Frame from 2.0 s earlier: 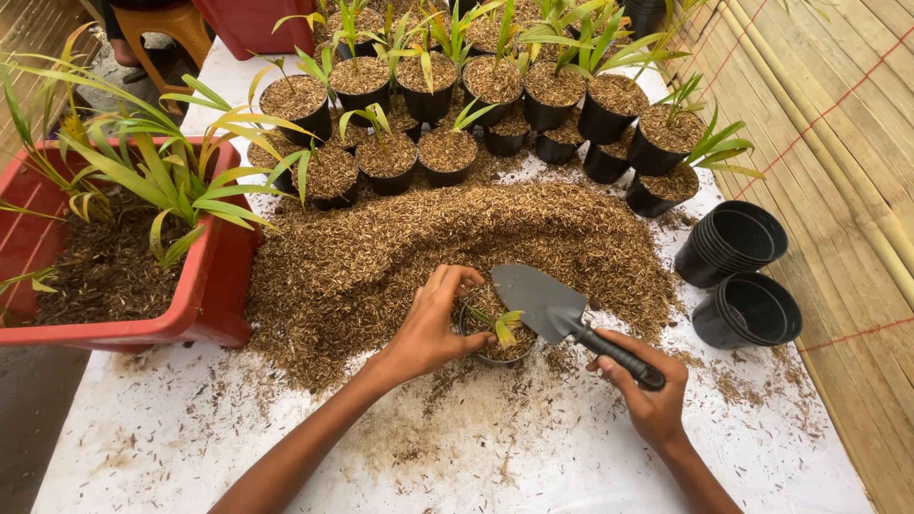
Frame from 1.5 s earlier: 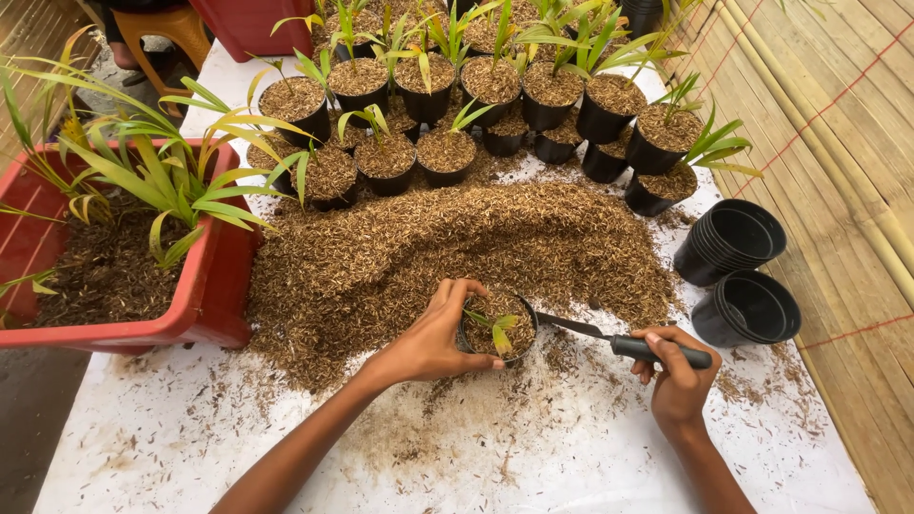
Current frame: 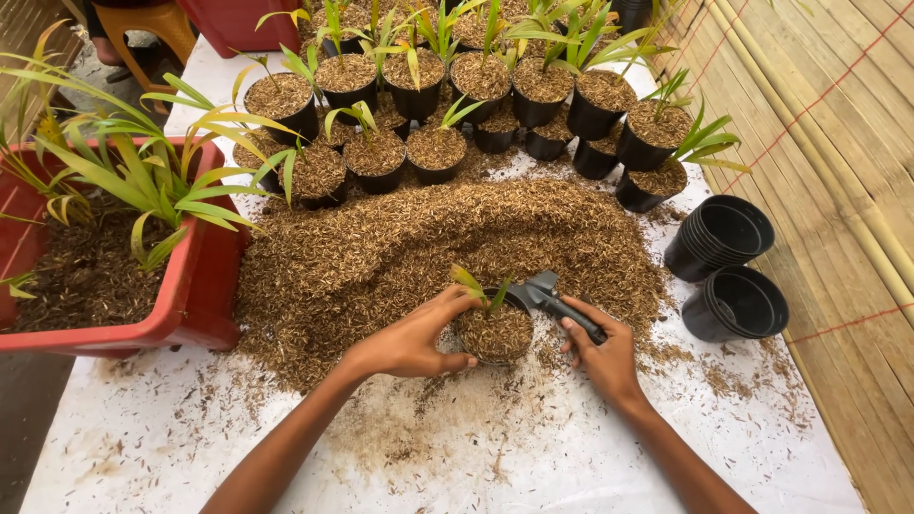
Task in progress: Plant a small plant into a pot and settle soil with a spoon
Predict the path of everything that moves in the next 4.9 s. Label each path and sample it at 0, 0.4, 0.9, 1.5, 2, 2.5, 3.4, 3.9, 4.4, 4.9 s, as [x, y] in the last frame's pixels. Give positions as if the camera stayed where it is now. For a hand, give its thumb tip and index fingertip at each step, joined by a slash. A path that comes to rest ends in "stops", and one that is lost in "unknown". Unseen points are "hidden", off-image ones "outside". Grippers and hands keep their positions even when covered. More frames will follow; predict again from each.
dark garden trowel: [546, 300] [570, 301] [576, 304] [568, 311] [573, 308] [570, 311] [569, 311] [560, 312] [549, 312] [547, 316]
left hand: [471, 370]/[485, 305] [479, 382]/[484, 308] [476, 374]/[505, 318] [482, 363]/[497, 316] [489, 327]/[490, 315] [492, 331]/[491, 323] [488, 328]/[488, 322] [489, 328]/[487, 323] [492, 333]/[490, 318] [498, 383]/[487, 314]
right hand: [568, 328]/[566, 302] [598, 338]/[597, 309] [604, 336]/[606, 310] [599, 346]/[598, 322] [602, 345]/[605, 318] [603, 348]/[607, 318] [601, 349]/[604, 324] [593, 349]/[595, 321] [588, 352]/[584, 323] [584, 354]/[581, 327]

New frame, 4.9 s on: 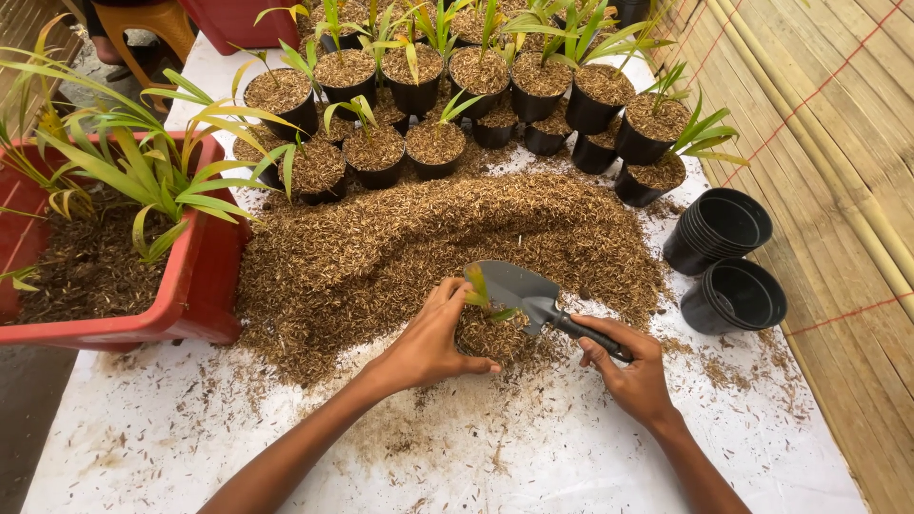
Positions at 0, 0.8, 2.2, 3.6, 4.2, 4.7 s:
dark garden trowel: [546, 308] [547, 308] [568, 299] [572, 300] [588, 309] [615, 324]
left hand: [497, 374]/[486, 307] [471, 353]/[480, 287] [481, 364]/[480, 275] [510, 348]/[482, 286] [494, 346]/[475, 278] [479, 357]/[480, 280]
right hand: [583, 346]/[579, 318] [586, 343]/[583, 316] [622, 318]/[601, 308] [625, 319]/[602, 307] [645, 317]/[622, 307] [672, 325]/[652, 319]

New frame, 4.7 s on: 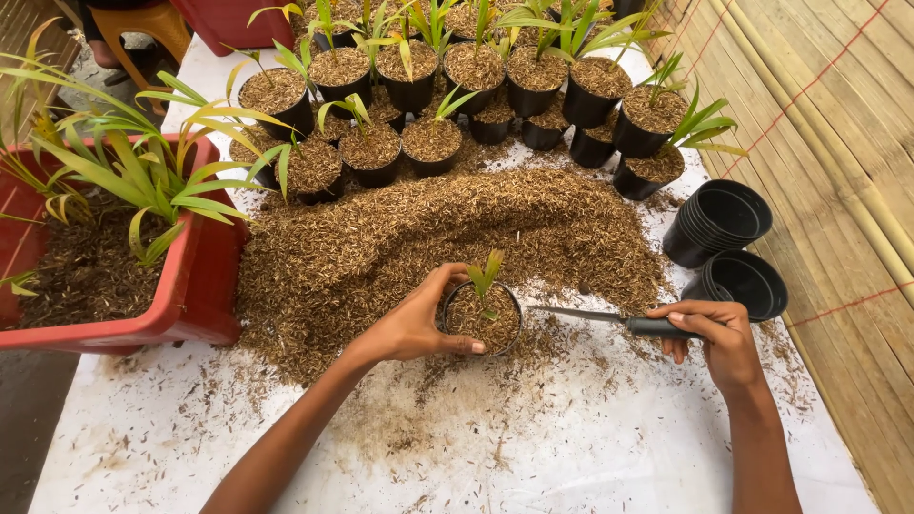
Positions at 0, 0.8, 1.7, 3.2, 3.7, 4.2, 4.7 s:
dark garden trowel: [614, 318] [592, 360] [578, 320] [566, 285] [575, 293] [583, 288] [576, 297]
left hand: [478, 354]/[478, 277] [463, 349]/[470, 266] [459, 351]/[461, 273] [448, 333]/[473, 271] [447, 333]/[471, 270] [444, 326]/[475, 271] [439, 322]/[473, 271]
right hand: [671, 318]/[652, 312] [643, 345]/[618, 345] [630, 325]/[614, 313] [615, 324]/[608, 300] [639, 322]/[623, 301] [645, 319]/[628, 298] [636, 323]/[618, 301]

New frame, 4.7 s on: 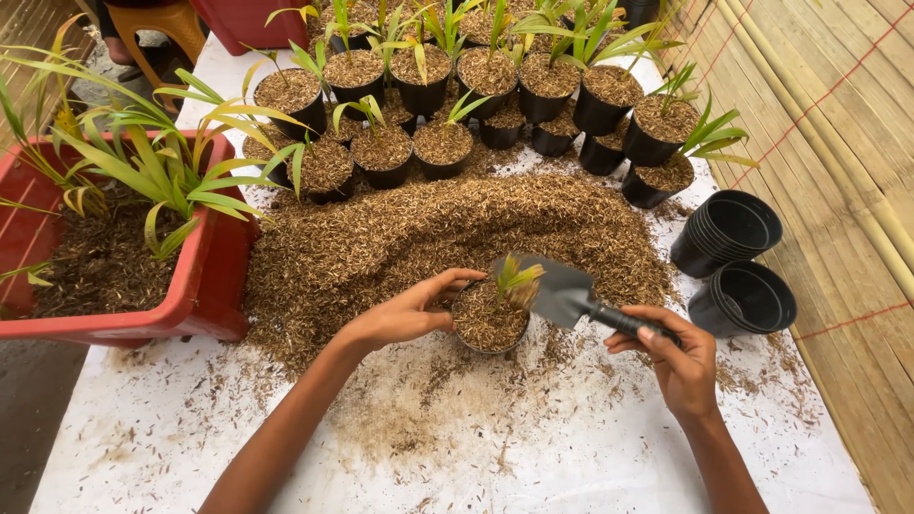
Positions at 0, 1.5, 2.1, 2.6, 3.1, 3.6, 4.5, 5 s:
dark garden trowel: [584, 303] [559, 313] [556, 312] [552, 310] [584, 289] [563, 307] [586, 284] [581, 291]
left hand: [448, 323]/[483, 273] [448, 331]/[478, 275] [448, 322]/[469, 261] [454, 295]/[467, 260] [474, 342]/[479, 261] [481, 349]/[489, 271] stops
right hand: [645, 331]/[627, 309] [620, 338]/[606, 317] [616, 340]/[600, 318] [610, 339]/[595, 317] [641, 322]/[623, 306] [625, 320]/[601, 316] [637, 317]/[623, 319] [640, 318]/[624, 320]

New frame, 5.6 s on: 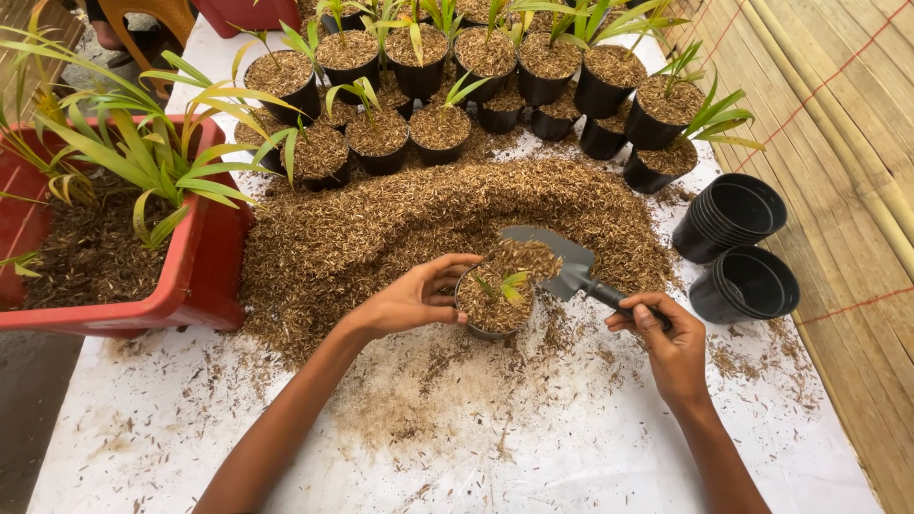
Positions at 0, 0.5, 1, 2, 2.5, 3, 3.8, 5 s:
dark garden trowel: [580, 278] [589, 273] [585, 275] [574, 282] [563, 305] [556, 305] [569, 304] [553, 318]
left hand: [465, 321]/[481, 258] [453, 301]/[474, 251] [456, 287]/[477, 253] [485, 351]/[490, 265] [493, 346]/[495, 268] [495, 342]/[502, 273] [491, 336]/[495, 289] [512, 341]/[495, 279]
right hand: [641, 307]/[624, 308] [645, 303]/[626, 301] [641, 307]/[623, 306] [638, 308]/[620, 306] [609, 337]/[590, 312] [575, 335]/[572, 313] [599, 327]/[565, 316] [571, 343]/[551, 350]

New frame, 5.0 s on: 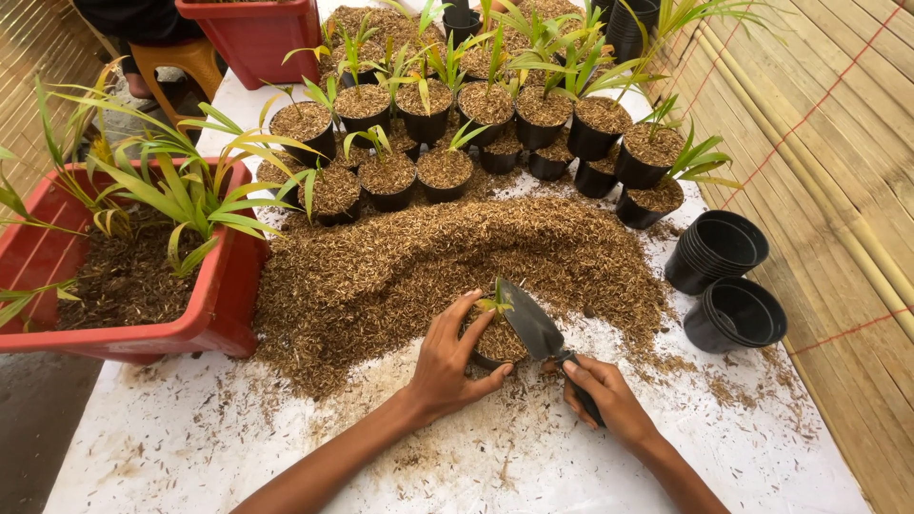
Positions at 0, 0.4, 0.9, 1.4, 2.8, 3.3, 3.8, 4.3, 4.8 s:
left hand: [511, 365]/[494, 306] [510, 363]/[494, 307] [508, 362]/[493, 307] [508, 362]/[489, 307] [497, 363]/[488, 305] [481, 353]/[479, 298] [469, 350]/[478, 301] [458, 343]/[491, 308] [507, 370]/[495, 312]
right hand: [568, 368]/[549, 375] [574, 367]/[568, 342] [571, 369]/[565, 342] [570, 370]/[566, 342] [571, 368]/[569, 340] [568, 369]/[567, 338] [567, 372]/[565, 343] [571, 370]/[570, 341] [572, 368]/[572, 340]

